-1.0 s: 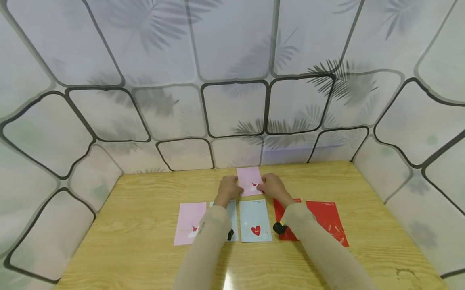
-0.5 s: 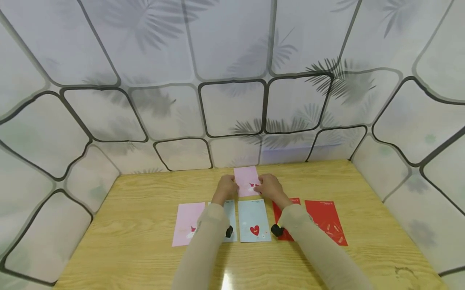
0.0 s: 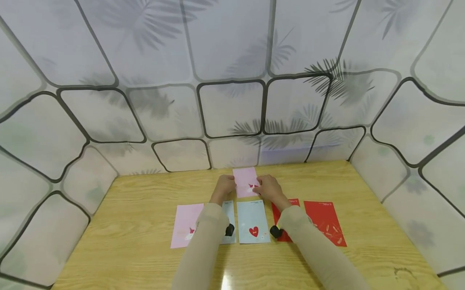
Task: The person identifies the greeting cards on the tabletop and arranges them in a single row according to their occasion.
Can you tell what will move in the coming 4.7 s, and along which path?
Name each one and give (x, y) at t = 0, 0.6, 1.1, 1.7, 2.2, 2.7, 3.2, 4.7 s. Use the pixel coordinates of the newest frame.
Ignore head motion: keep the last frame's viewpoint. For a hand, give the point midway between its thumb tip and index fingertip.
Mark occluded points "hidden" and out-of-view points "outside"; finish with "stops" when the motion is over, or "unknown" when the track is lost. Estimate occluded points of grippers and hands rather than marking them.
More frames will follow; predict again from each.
pink unicorn greeting card: (246, 181) (246, 179) (246, 176) (246, 173) (245, 177) (243, 182) (233, 188) (183, 199)
left hand: (235, 181) (237, 176) (236, 174) (235, 170) (234, 174) (231, 173) (221, 167) (172, 174)
right hand: (258, 188) (257, 189) (253, 180) (256, 169) (255, 163) (254, 166) (245, 171) (197, 179)

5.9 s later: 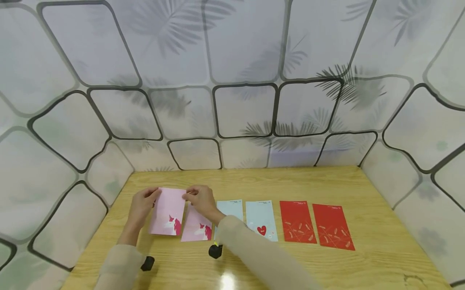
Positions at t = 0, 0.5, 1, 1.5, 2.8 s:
left hand: (161, 189) (160, 193) (159, 198) stops
right hand: (183, 195) (183, 199) (181, 201) (182, 202) (186, 205)

